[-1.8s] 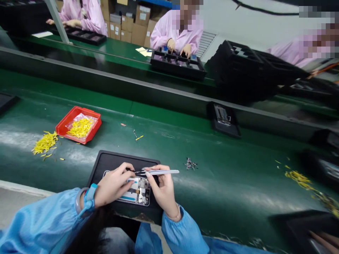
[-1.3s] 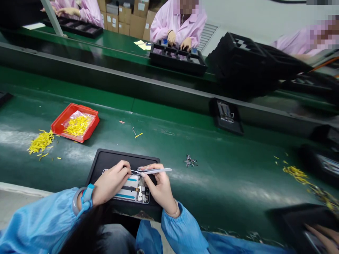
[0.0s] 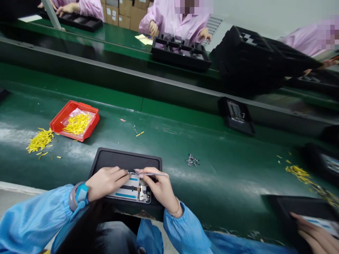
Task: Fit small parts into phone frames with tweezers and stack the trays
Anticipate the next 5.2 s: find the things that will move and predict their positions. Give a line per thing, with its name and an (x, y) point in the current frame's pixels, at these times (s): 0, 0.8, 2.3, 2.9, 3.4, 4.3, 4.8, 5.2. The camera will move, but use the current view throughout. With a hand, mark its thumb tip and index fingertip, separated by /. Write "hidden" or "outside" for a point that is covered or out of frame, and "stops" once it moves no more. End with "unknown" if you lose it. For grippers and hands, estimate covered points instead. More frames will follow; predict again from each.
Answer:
silver tweezers: (150, 174) (150, 174) (153, 172) (151, 174) (164, 175) (152, 174) (153, 176) (149, 179)
left hand: (123, 176)/(130, 177) (124, 186)/(131, 179) (125, 178)/(130, 176) stops
right hand: (140, 174)/(137, 175) (140, 174)/(137, 174) (143, 173)/(142, 172) (142, 175)/(140, 175) (150, 175)/(152, 174) (142, 174)/(139, 176) (144, 176)/(142, 177) (143, 179)/(138, 179)

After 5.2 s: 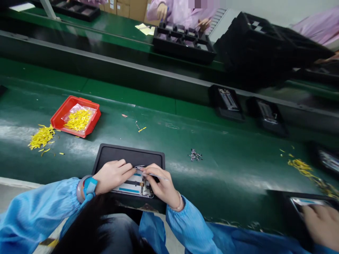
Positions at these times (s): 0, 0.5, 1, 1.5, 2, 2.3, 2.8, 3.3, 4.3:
silver tweezers: (153, 174) (158, 173) (153, 171) (154, 172) (153, 171) (153, 173) (189, 180) (174, 177) (168, 176)
left hand: (130, 172)/(134, 170) (129, 171)/(134, 170) (129, 171)/(134, 170) (129, 170)/(134, 170) (128, 167)/(133, 169) (130, 167)/(134, 167) (125, 168)/(137, 166) (119, 169)/(135, 166) (123, 168)/(135, 167)
right hand: (146, 174)/(142, 175) (148, 173)/(145, 174) (145, 172)/(142, 171) (147, 171)/(144, 173) (145, 171)/(142, 173) (145, 172)/(142, 174) (175, 174)/(176, 172) (173, 176)/(170, 180) (163, 175)/(167, 178)

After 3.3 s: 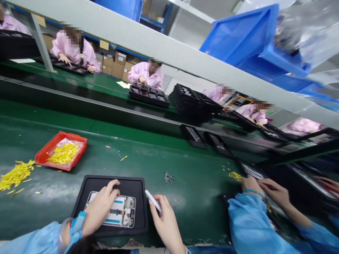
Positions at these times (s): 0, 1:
right hand: (152, 199)/(150, 205) (144, 201)/(149, 205)

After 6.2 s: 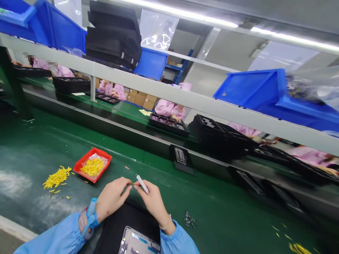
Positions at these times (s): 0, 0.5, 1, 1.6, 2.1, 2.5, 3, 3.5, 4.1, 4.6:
silver tweezers: (142, 184) (131, 189) (134, 179) (122, 183) (118, 182) (113, 174) (109, 154) (147, 192) (160, 205) (166, 210)
small part with yellow backing strip: (132, 185) (124, 186) (98, 159) (115, 184) (111, 180) (101, 176) (86, 185) (117, 203) (135, 213) (142, 215)
left hand: (129, 185)/(132, 187) (122, 189)/(122, 195) (97, 161)/(98, 165) (114, 182)/(116, 184) (111, 181)/(114, 184) (98, 180)/(103, 182) (85, 188)/(86, 188) (116, 198)/(115, 201) (136, 212)/(132, 214) (138, 216)/(137, 216)
right hand: (135, 186)/(131, 186) (133, 192)/(123, 190) (129, 181)/(124, 182) (122, 185)/(118, 181) (118, 185)/(112, 184) (115, 177)/(108, 177) (104, 158)/(105, 156) (146, 187)/(138, 197) (146, 209)/(148, 206) (151, 211)/(154, 210)

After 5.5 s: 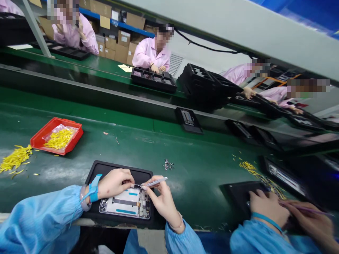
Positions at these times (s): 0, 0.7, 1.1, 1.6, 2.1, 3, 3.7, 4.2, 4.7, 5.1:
silver tweezers: (153, 183) (155, 187) (155, 187) (186, 190) (161, 185) (152, 187) (152, 188) (153, 192) (154, 192) (150, 191)
left hand: (131, 184)/(134, 188) (129, 192)/(133, 193) (131, 192)/(134, 193) (129, 191)/(136, 191) (129, 193)/(137, 191) (129, 186)/(129, 190) stops
right hand: (144, 185)/(148, 184) (145, 188)/(147, 189) (145, 188)/(147, 189) (166, 185)/(172, 185) (149, 186)/(153, 183) (142, 188)/(143, 186) (142, 189)/(144, 187) (142, 192)/(144, 190) (144, 190)/(146, 191) (141, 191)/(140, 190)

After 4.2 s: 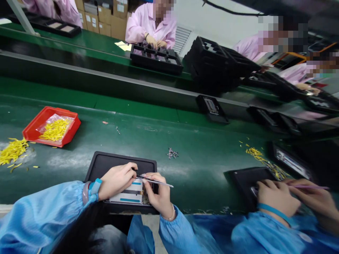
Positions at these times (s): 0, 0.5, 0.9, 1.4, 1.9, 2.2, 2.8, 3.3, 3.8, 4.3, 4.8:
silver tweezers: (156, 181) (158, 181) (153, 181) (153, 186) (154, 179) (152, 181) (152, 179) (152, 179) (169, 184) (154, 184) (150, 184)
left hand: (133, 175)/(133, 180) (133, 175)/(133, 179) (133, 175)/(133, 179) (130, 179)/(133, 181) (132, 179)/(132, 182) (129, 179)/(130, 182) (128, 191)/(131, 187) (127, 184)/(130, 184) (125, 183)/(132, 181) stops
right hand: (146, 181)/(147, 179) (148, 180)/(149, 180) (145, 181)/(143, 180) (145, 185)/(141, 185) (145, 180)/(144, 179) (143, 180)/(141, 182) (144, 178)/(142, 180) (143, 180)/(142, 181) (158, 180)/(161, 180) (144, 182)/(143, 183) (142, 182)/(139, 183)

